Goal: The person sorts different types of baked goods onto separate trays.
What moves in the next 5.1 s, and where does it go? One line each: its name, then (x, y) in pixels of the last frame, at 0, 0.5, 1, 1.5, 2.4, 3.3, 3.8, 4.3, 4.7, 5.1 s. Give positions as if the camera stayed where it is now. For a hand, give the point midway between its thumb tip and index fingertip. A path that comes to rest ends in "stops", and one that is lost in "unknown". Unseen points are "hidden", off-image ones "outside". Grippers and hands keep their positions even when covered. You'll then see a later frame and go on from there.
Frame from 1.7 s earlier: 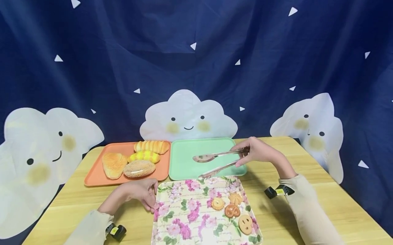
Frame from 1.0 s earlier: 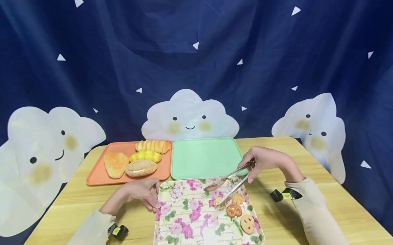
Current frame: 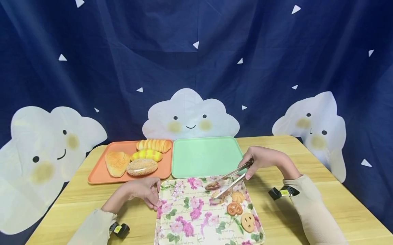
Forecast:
metal serving tongs: (230, 181) (231, 181) (228, 174) (225, 159) (237, 132) (238, 139) (238, 133) (233, 137) (233, 144) (240, 163)
small round golden cookie: (218, 197) (217, 197) (211, 186) (201, 168) (224, 129) (223, 143) stops
right hand: (242, 177) (244, 178) (239, 173) (235, 161) (246, 137) (245, 144) (246, 140) (243, 141) (243, 145) (251, 161)

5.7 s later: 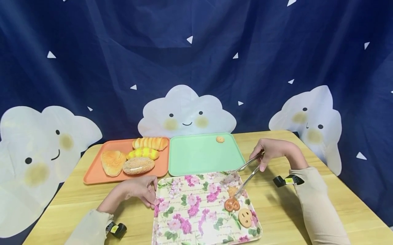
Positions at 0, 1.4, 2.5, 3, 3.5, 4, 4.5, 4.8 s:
metal serving tongs: (244, 175) (227, 160) (209, 134) (218, 135) (220, 134) (225, 142) (231, 163) (237, 175)
flower-shaped golden cookie: (233, 193) (212, 167) (198, 134) (210, 135) (208, 143) stops
right hand: (255, 167) (240, 160) (220, 139) (230, 139) (232, 140) (233, 145) (243, 166) (249, 175)

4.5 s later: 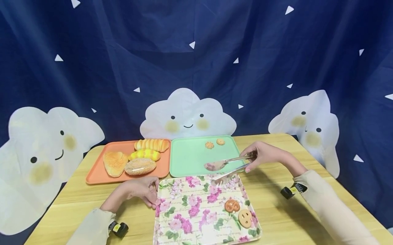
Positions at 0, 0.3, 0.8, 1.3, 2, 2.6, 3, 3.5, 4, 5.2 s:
metal serving tongs: (231, 165) (237, 176) (239, 182) (239, 181) (235, 177) (231, 174) (223, 158) (211, 135) (206, 131) (204, 142)
brown pretzel-shaped cookie: (232, 206) (232, 206) (232, 204) (225, 199) (219, 191) (214, 188) (203, 170) (193, 136) (191, 143) (187, 161)
right hand: (242, 167) (249, 176) (251, 180) (250, 179) (248, 177) (243, 175) (235, 160) (221, 140) (219, 139) (217, 148)

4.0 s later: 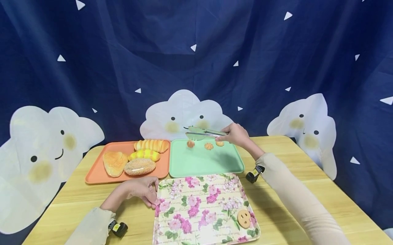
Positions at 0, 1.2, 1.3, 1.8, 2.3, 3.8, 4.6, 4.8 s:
metal serving tongs: (206, 133) (204, 143) (204, 146) (201, 152) (203, 151) (246, 177) (242, 183) (237, 178)
brown pretzel-shaped cookie: (191, 144) (187, 162) (187, 162) (187, 162) (189, 157) (195, 152) stops
oval smiley-face cookie: (244, 218) (244, 218) (244, 218) (244, 218) (244, 218) (244, 218) (241, 212) (241, 211)
right hand: (218, 140) (216, 150) (218, 151) (217, 155) (218, 154) (259, 175) (253, 179) (250, 176)

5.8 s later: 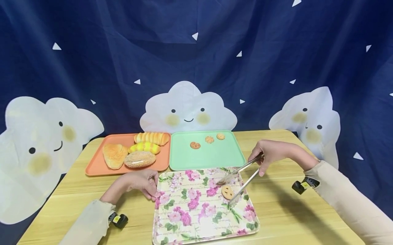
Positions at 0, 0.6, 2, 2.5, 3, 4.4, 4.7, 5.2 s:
metal serving tongs: (243, 176) (234, 172) (208, 139) (200, 139) (197, 143) (197, 146) (199, 142) (227, 115)
oval smiley-face cookie: (227, 192) (221, 186) (195, 140) (188, 142) (187, 145) (184, 153) stops
right hand: (254, 172) (247, 171) (221, 143) (215, 141) (212, 145) (206, 147) (208, 144) (236, 123)

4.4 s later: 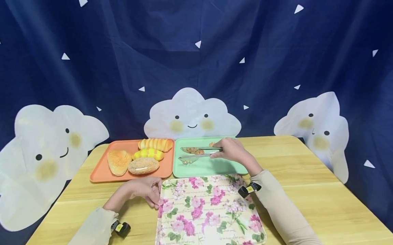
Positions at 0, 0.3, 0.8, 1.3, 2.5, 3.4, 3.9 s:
metal serving tongs: (201, 152) (202, 148) (230, 121) (244, 115) (254, 135) (252, 146) (253, 147)
right hand: (209, 154) (212, 151) (240, 129) (254, 125) (262, 143) (261, 150) (259, 153)

